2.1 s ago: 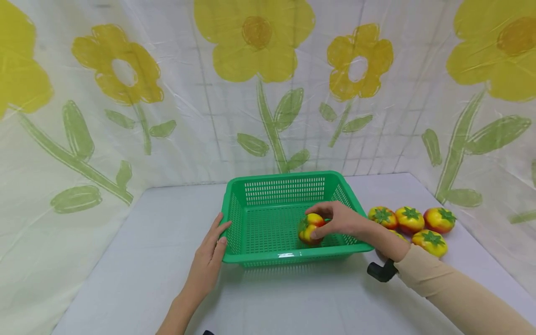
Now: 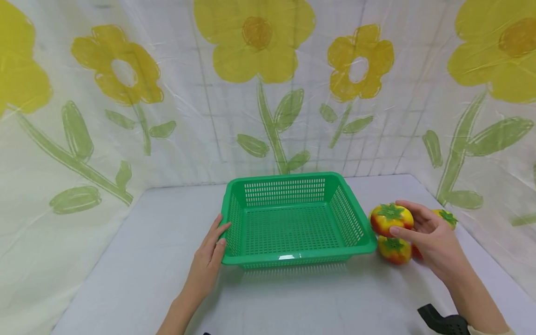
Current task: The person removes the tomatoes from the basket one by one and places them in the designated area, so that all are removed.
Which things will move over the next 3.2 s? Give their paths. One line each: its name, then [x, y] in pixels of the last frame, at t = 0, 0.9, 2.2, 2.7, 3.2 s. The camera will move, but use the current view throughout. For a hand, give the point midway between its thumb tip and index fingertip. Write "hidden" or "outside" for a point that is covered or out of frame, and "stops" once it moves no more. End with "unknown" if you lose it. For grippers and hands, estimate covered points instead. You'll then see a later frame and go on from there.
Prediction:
yellow-red tomato: [391, 221] [442, 225] [466, 233] [463, 241] [461, 245]
right hand: [390, 214] [442, 217] [463, 226] [457, 233] [456, 235]

